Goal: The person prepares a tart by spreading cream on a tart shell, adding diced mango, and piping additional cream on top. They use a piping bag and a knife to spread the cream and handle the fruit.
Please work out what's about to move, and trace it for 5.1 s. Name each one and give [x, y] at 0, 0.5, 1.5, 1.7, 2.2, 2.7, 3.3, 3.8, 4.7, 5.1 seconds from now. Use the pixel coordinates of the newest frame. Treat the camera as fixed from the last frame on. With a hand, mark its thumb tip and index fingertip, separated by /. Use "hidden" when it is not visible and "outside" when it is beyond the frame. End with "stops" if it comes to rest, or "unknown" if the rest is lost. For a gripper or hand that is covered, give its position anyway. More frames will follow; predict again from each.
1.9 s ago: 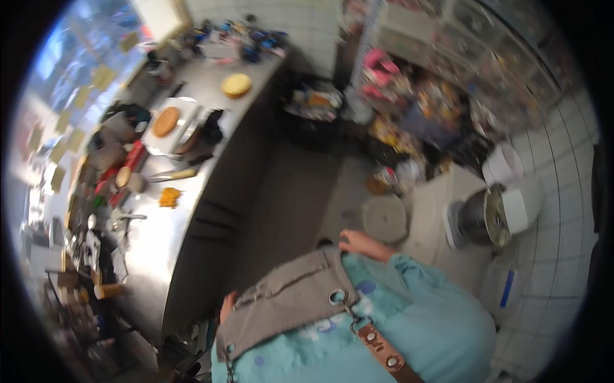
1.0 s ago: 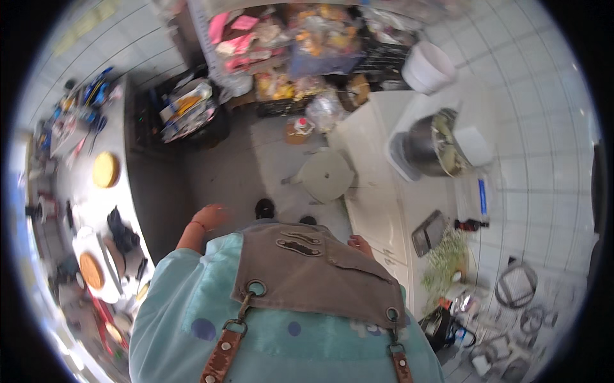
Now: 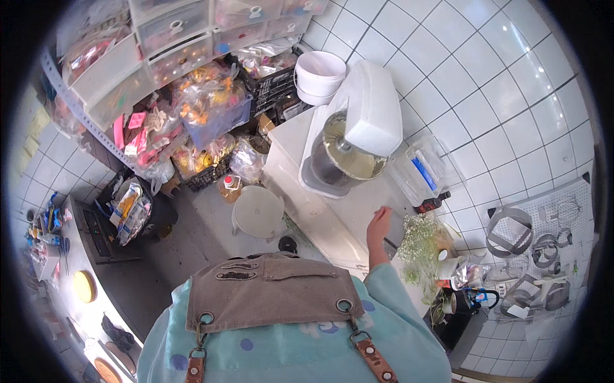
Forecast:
stainless steel fridge door: [131, 292] [131, 292] [131, 292] [131, 292] [131, 292] [131, 292] [131, 292] [171, 326] [193, 291] [189, 277]
left hand: [193, 279]/[194, 279] [225, 278]/[224, 279] [239, 302]/[237, 304] [240, 303]/[238, 305] [248, 307]/[245, 308] [261, 312]/[259, 312] [225, 348]/[224, 346] [205, 354]/[201, 354] [269, 326]/[268, 322] [224, 382]/outside
right hand: [379, 210]/[380, 208] [368, 144]/[365, 141] [350, 132]/[354, 128] [352, 132]/[356, 128] [362, 146]/[366, 139] [284, 189]/[281, 177] [231, 265]/[227, 257] [218, 271]/[217, 267] [242, 292]/[231, 291] [238, 304]/[235, 299]

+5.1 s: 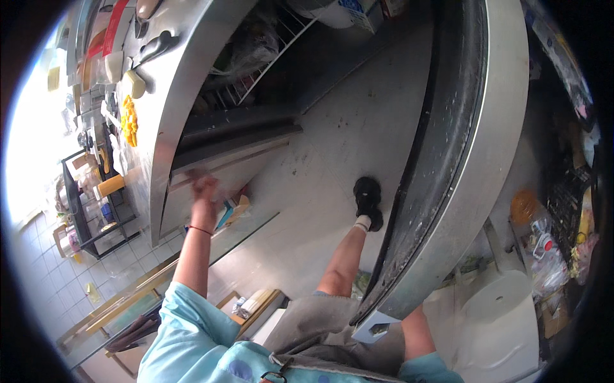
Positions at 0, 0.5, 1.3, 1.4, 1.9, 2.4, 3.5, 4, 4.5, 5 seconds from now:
piping bag of cream: hidden hidden [265, 52] [273, 47] [320, 192] [290, 226] [108, 68] hidden hidden hidden
stainless steel fridge door: [460, 163] [387, 110] [279, 130] [279, 130] [279, 130] [279, 130] hidden hidden hidden hidden
stainless steel fridge door: [221, 182] [245, 239] [265, 275] [265, 275] [265, 275] [265, 275] [265, 275] hidden hidden hidden
left hand: [216, 185]/[211, 174] [289, 278]/[281, 268] [323, 308]/[322, 304] [326, 301]/[325, 294] [259, 232]/[268, 217] [239, 290]/[226, 270] unknown
right hand: [386, 277]/[396, 260] [336, 186]/[332, 176] [212, 110]/[203, 92] [218, 102]/[209, 86] [273, 244]/[262, 243] [236, 284]/[229, 290] [41, 212]/[44, 186] unknown

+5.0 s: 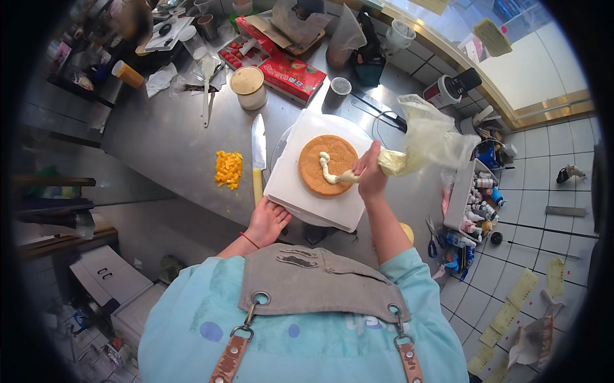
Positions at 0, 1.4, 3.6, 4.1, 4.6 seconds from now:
piping bag of cream: [398, 160] [354, 99] [399, 200] stops
long icing spatula with dark handle: [378, 112] [378, 112] [389, 117] [412, 142] [404, 211]
left hand: [266, 194]/[285, 195] [387, 94]/[385, 104] [241, 224]/[243, 218] [253, 248]/[242, 239] [266, 177]/[262, 160]
right hand: [377, 138]/[367, 161] [343, 132]/[338, 137] [399, 131]/[399, 133] [417, 149]/[416, 138] [402, 228]/[400, 205]

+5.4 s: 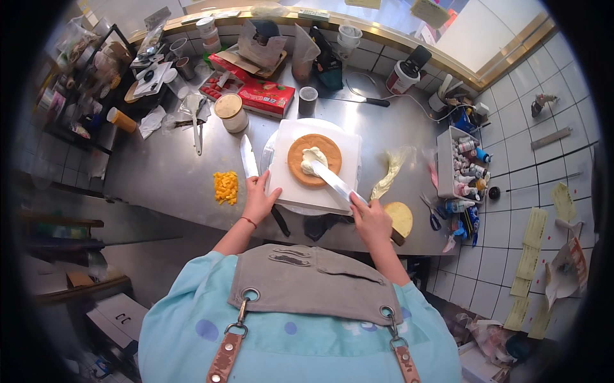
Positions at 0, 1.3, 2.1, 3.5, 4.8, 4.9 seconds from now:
long icing spatula with dark handle: [349, 194] [365, 209] [366, 213] [348, 192] [344, 188] [344, 196]
left hand: [280, 191]/[267, 172] [296, 171]/[296, 170] [304, 162]/[304, 162] [271, 218]/[273, 192] [291, 213]/[295, 195] [287, 214]/[292, 195]
right hand: [355, 208]/[354, 197] [373, 227]/[368, 216] [373, 229]/[373, 216] [352, 206]/[353, 196] [349, 201]/[349, 191] [345, 209]/[345, 199]

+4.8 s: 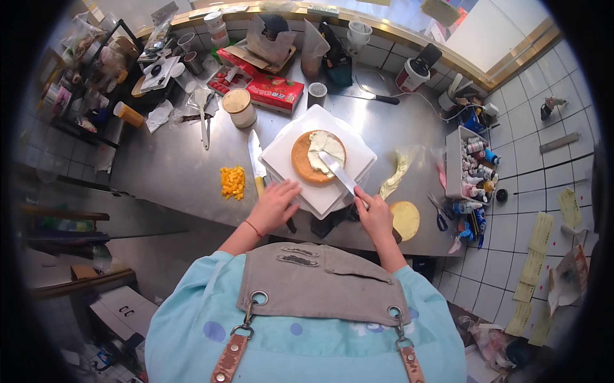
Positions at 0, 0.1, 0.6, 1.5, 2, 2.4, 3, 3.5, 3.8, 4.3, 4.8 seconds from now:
long icing spatula with dark handle: [352, 186] [351, 194] [349, 203] [347, 204] [353, 202] [381, 182] [359, 165] [356, 165] [352, 165] [364, 167] [404, 216]
left hand: [298, 210]/[302, 191] [294, 210]/[299, 192] [300, 219]/[308, 196] [307, 229]/[316, 201] [307, 226]/[316, 201] [303, 209]/[303, 188] [290, 174]/[286, 159] [293, 177]/[291, 157] [293, 175]/[291, 152] [296, 187]/[298, 166] [301, 202]/[306, 186]
right hand: [356, 199]/[356, 189] [352, 207]/[352, 196] [357, 212]/[356, 200] [352, 215]/[351, 203] [356, 218]/[355, 204] [380, 193]/[382, 181] [358, 164]/[341, 168] [354, 169]/[341, 165] [348, 173]/[341, 165] [360, 183]/[366, 164] [403, 234]/[407, 218]

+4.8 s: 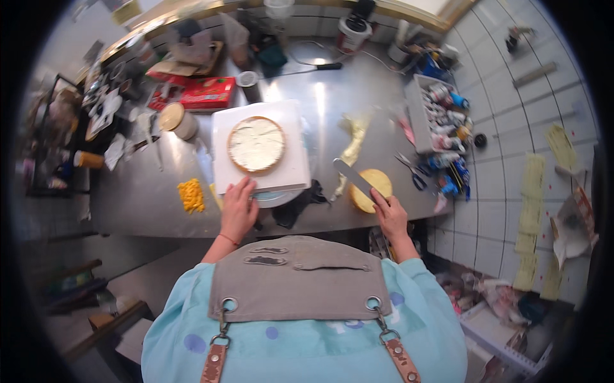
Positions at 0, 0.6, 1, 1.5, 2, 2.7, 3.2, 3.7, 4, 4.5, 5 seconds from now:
square white cake board: [259, 148] [259, 148] [259, 148] [259, 148] [259, 148] [259, 148] [259, 148] [262, 151] [265, 151] [271, 158] [267, 164]
piping bag of cream: [351, 149] [351, 149] [347, 137] [378, 149] [370, 153] [356, 112] [340, 117] [342, 117] [346, 115] [349, 113] [343, 112]
long icing spatula with dark handle: [367, 189] [402, 185] [402, 185] [402, 185] hidden hidden hidden hidden hidden hidden hidden
left hand: [255, 200]/[254, 183] [257, 204]/[260, 193] [332, 172]/[319, 147] [393, 143]/[395, 132] [410, 192]/[417, 177] [327, 204]/[314, 154] [263, 210]/[269, 203] [242, 211]/[248, 199] [215, 203]/[222, 190] [205, 195]/[224, 182] [211, 193]/[241, 184]
right hand: [374, 206]/[374, 189] [388, 150]/[391, 152] [342, 141]/[344, 134] [364, 150]/[352, 134] [356, 130]/[345, 124] [338, 93]/[327, 115] [316, 102]/[309, 128] [309, 108]/[307, 132] [318, 106]/[315, 129] [325, 105]/[324, 128] [320, 106]/[320, 126]

